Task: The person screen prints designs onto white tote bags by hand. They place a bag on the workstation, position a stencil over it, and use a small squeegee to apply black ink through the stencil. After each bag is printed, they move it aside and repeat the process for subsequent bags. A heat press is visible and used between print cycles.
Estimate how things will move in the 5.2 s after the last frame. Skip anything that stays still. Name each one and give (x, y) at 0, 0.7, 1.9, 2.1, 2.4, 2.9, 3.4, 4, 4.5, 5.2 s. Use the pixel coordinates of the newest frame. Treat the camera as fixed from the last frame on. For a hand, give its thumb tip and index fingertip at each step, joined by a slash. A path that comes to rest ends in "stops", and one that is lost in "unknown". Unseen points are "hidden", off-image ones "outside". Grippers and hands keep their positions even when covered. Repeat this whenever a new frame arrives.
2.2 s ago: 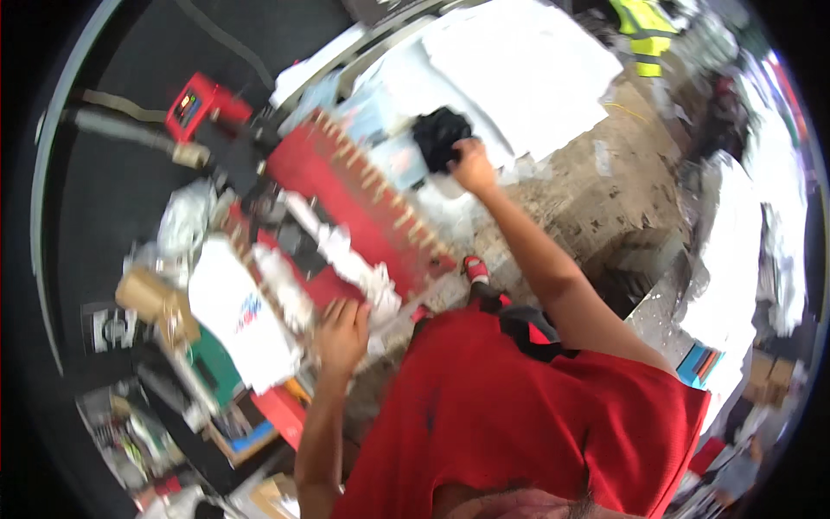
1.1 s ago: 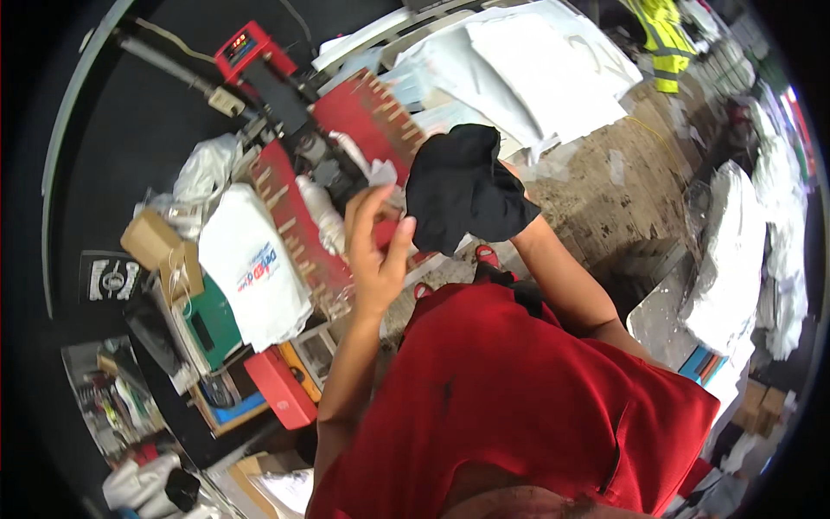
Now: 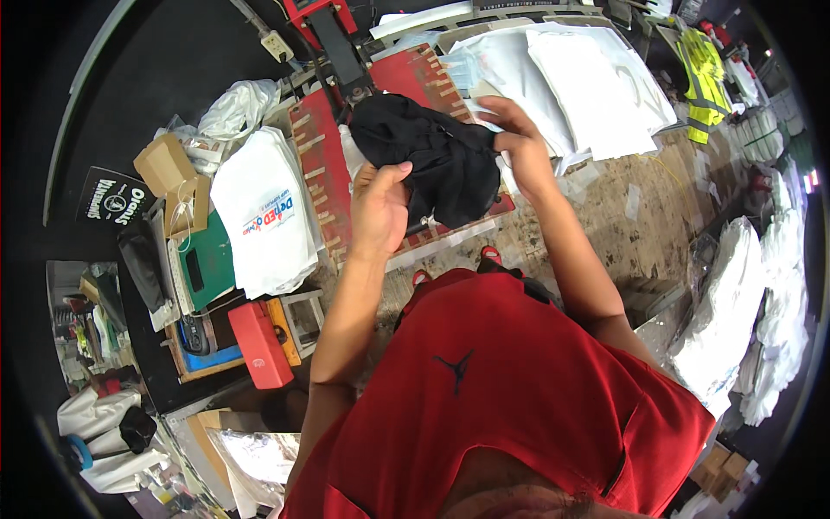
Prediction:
black cloth: (429, 156) (445, 142) (482, 182) (454, 152) (475, 143) (478, 175) (440, 159) (452, 197) (396, 233) (360, 224)
red heat press lid with handle: (383, 149) (383, 149) (383, 149) (383, 149) (383, 149) (383, 149) (383, 149) (383, 149) (388, 160) (388, 166)
left hand: (402, 155)/(407, 136) (381, 69)/(371, 38) (437, 146)/(462, 148) (400, 134)/(438, 126) (450, 177)/(456, 145) (480, 208)/(457, 131) (444, 161)/(422, 146) (451, 207)/(447, 178) (358, 113)/(326, 117) (339, 126)/(321, 123)
right hand: (493, 135)/(478, 106) (483, 134)/(464, 125) (507, 114)/(504, 95) (507, 165)/(511, 170) (483, 170)/(481, 134) (488, 167)/(477, 133) (493, 142)/(493, 150) (451, 195)/(425, 190) (391, 252)/(385, 214) (365, 248)/(367, 209)

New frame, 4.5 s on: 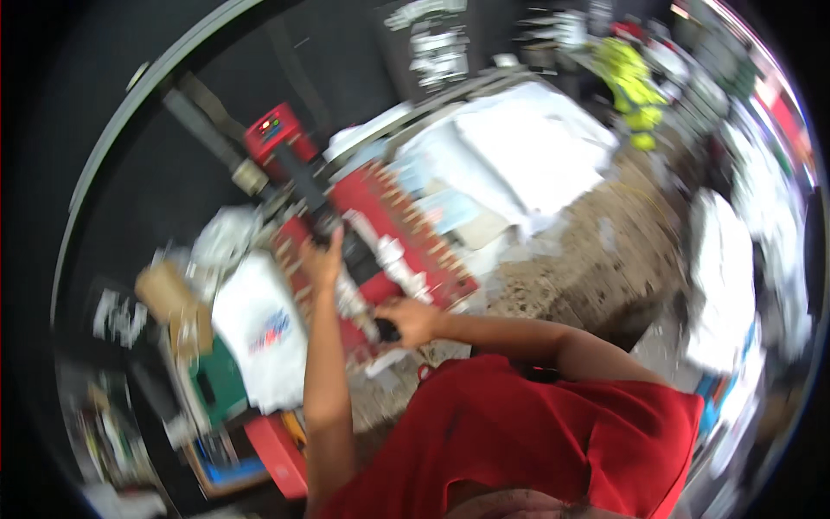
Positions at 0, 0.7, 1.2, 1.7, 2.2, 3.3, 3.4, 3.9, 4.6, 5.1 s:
black cloth: (386, 328) (353, 324) (536, 258) (487, 306) (485, 308) hidden hidden hidden (426, 294) (430, 266)
left hand: (337, 228)/(310, 234) (322, 241)/(306, 240) (379, 400)/(387, 399) (373, 360)/(376, 362) (380, 360)/(384, 362) (409, 376)/(406, 388) (407, 385)/(405, 396) (413, 395)/(412, 398) (373, 379)/(378, 375) (380, 355)/(375, 349)
right hand: (386, 345)/(374, 314) (361, 344)/(356, 311) (528, 246)/(514, 259) (476, 289)/(471, 293) (472, 299)/(464, 298) (362, 325)/(356, 315) (379, 321)/(371, 311) (369, 324)/(361, 313) (430, 301)/(417, 295) (429, 270)/(421, 261)

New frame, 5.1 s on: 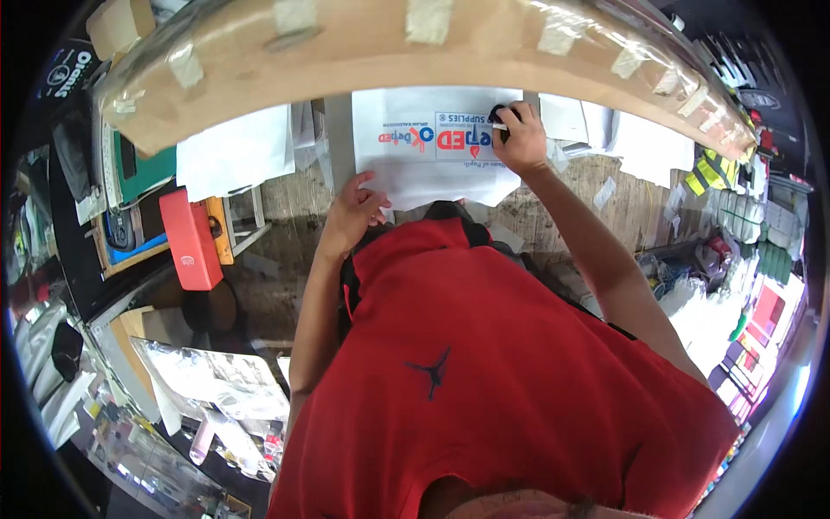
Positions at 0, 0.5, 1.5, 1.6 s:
black cloth: (503, 122) (487, 131) (511, 103) (517, 103)
right hand: (497, 124)/(498, 110) (486, 133)/(483, 119) (496, 102)/(511, 86) (505, 101)/(521, 86)

